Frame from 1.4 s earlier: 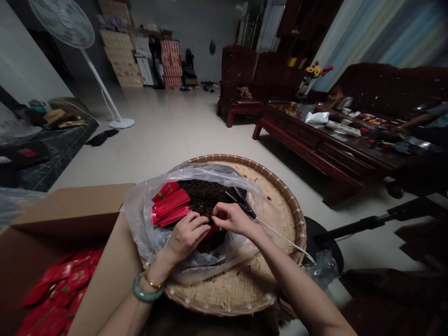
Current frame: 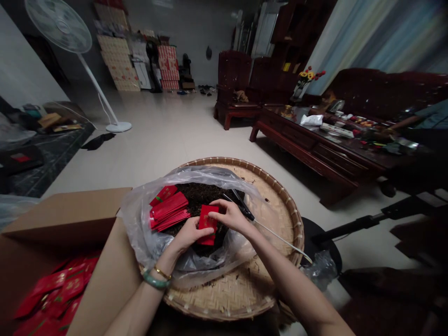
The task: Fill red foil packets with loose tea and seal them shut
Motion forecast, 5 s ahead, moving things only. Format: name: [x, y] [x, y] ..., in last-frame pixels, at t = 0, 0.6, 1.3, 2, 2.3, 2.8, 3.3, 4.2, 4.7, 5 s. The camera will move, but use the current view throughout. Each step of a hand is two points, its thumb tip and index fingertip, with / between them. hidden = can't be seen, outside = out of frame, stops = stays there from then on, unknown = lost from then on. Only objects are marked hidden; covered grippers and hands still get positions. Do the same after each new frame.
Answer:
red foil packet: [207, 225] [206, 229] [205, 227] [205, 231] [206, 229] [205, 231] [205, 229] [207, 231] [196, 213] outside
black handheld heat sealer: [239, 204] [244, 204] [225, 213] [220, 217] [223, 216] [221, 216] [225, 209] [240, 212] [233, 210] [230, 209]
left hand: [215, 231]/[213, 226] [217, 230]/[214, 225] [216, 229]/[213, 225] [217, 232]/[214, 227] [216, 231]/[213, 228] [215, 231]/[213, 227] [215, 230]/[212, 227] [217, 236]/[214, 232] [217, 241]/[217, 233] [198, 217]/[200, 217]
right hand: [208, 214]/[209, 208] [220, 203]/[221, 197] [226, 220]/[218, 210] [219, 221]/[213, 215] [222, 219]/[214, 214] [219, 221]/[213, 214] [223, 213]/[218, 206] [209, 207]/[211, 219] [203, 199]/[204, 203] [185, 197]/[178, 197]

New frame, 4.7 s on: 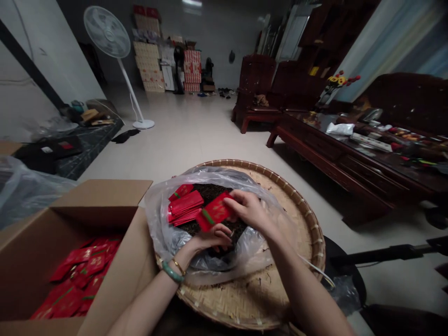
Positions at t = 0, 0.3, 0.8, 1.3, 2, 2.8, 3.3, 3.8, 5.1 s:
red foil packet: [216, 212] [29, 307] hidden hidden hidden hidden hidden hidden hidden
red foil packet: hidden hidden [190, 201] [192, 200] [222, 224] [221, 226] [226, 214] [227, 217] [210, 211]
black handheld heat sealer: [250, 215] [247, 213] [241, 211] [246, 210] [268, 208] stops
left hand: [231, 243]/[231, 235] [214, 217]/[215, 217] [198, 200]/[198, 198] [192, 197]/[194, 196] [224, 210]/[222, 209] [223, 213]/[221, 214] [226, 216]/[225, 213] [220, 207]/[223, 208] [213, 211]/[209, 204]
right hand: [224, 199]/[223, 203] [208, 195]/[199, 194] [236, 212]/[232, 211] [245, 216]/[248, 201] [230, 213]/[227, 202] [229, 215]/[227, 212] [231, 213]/[229, 211] [230, 216]/[223, 214] [222, 238]/[218, 212]

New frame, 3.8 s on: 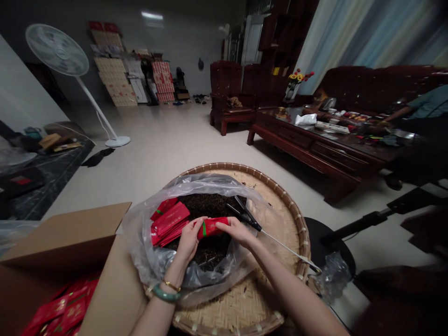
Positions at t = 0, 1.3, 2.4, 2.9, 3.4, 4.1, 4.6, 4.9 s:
red foil packet: [212, 227] [195, 224] [194, 226] [199, 229] [202, 229] [212, 236] stops
left hand: [203, 218]/[208, 218] [197, 224]/[194, 217] [197, 225]/[189, 212] [201, 228]/[194, 215] [204, 231]/[201, 218] [209, 226]/[214, 221] [208, 230]/[211, 219] [207, 229]/[208, 216]
right hand: [215, 225]/[209, 224] [213, 249]/[204, 223] [219, 231]/[214, 220] [222, 222]/[218, 214] [222, 217]/[219, 210] [218, 220]/[214, 211] [219, 232]/[210, 219] [218, 232]/[210, 228]

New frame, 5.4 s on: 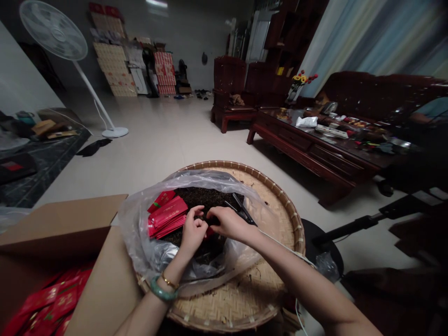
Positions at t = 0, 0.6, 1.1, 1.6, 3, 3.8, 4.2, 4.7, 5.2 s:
left hand: [205, 224]/[203, 209] [206, 224]/[203, 208] [205, 223]/[200, 208] [204, 220]/[199, 207] [206, 235]/[207, 231] [215, 239]/[215, 236] [215, 236]/[214, 231] [217, 238]/[216, 236] [213, 231]/[209, 227]
right hand: [213, 227]/[207, 221] [214, 224]/[205, 210] [213, 229]/[207, 222] [210, 226]/[205, 220] [215, 238]/[213, 237] [218, 227]/[215, 229] [209, 218]/[212, 216] [209, 213]/[210, 215] [234, 213]/[239, 199]

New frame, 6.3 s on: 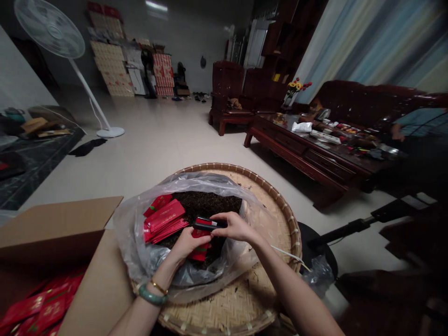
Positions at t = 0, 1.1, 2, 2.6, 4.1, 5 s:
red foil packet: hidden hidden hidden hidden [158, 218] [188, 222]
black handheld heat sealer: [214, 225] [215, 222] [214, 224] [232, 216] [240, 221] [240, 221]
left hand: [213, 238]/[210, 232] [213, 238]/[208, 237] [212, 238]/[207, 236] [213, 238]/[208, 237] [190, 223]/[193, 217] [183, 216]/[184, 216]
right hand: [213, 234]/[209, 220] [212, 230]/[208, 219] [211, 231]/[208, 222] [230, 220]/[230, 209] [186, 209]/[181, 211] [205, 223]/[205, 203]

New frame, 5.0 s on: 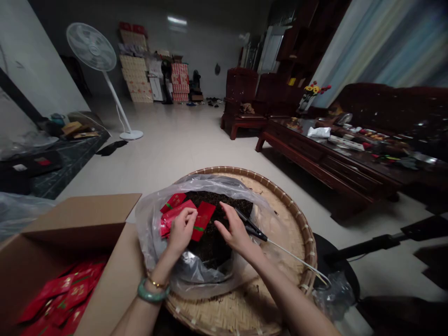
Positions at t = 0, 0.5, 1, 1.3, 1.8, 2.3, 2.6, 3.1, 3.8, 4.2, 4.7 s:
red foil packet: [202, 220] [212, 235] [212, 234] [214, 236] [213, 228] [212, 225] [215, 223] [214, 229] [216, 231] [206, 224] [205, 225]
left hand: [197, 214]/[197, 215] [209, 223]/[207, 223] [208, 223]/[205, 221] [210, 224]/[207, 222] [213, 230]/[211, 225] [212, 229]/[209, 226] [204, 218]/[205, 218] [208, 219]/[213, 219] [214, 236]/[217, 221] [207, 226]/[203, 215] [207, 227]/[203, 215]
right hand: [218, 223]/[218, 204] [217, 226]/[212, 211] [215, 227]/[213, 211] [214, 225]/[214, 217] [217, 226]/[218, 227] [216, 227]/[214, 223] [217, 221]/[215, 220] [221, 221]/[212, 231] [222, 218]/[213, 233] [220, 241]/[216, 220] [219, 240]/[215, 229]

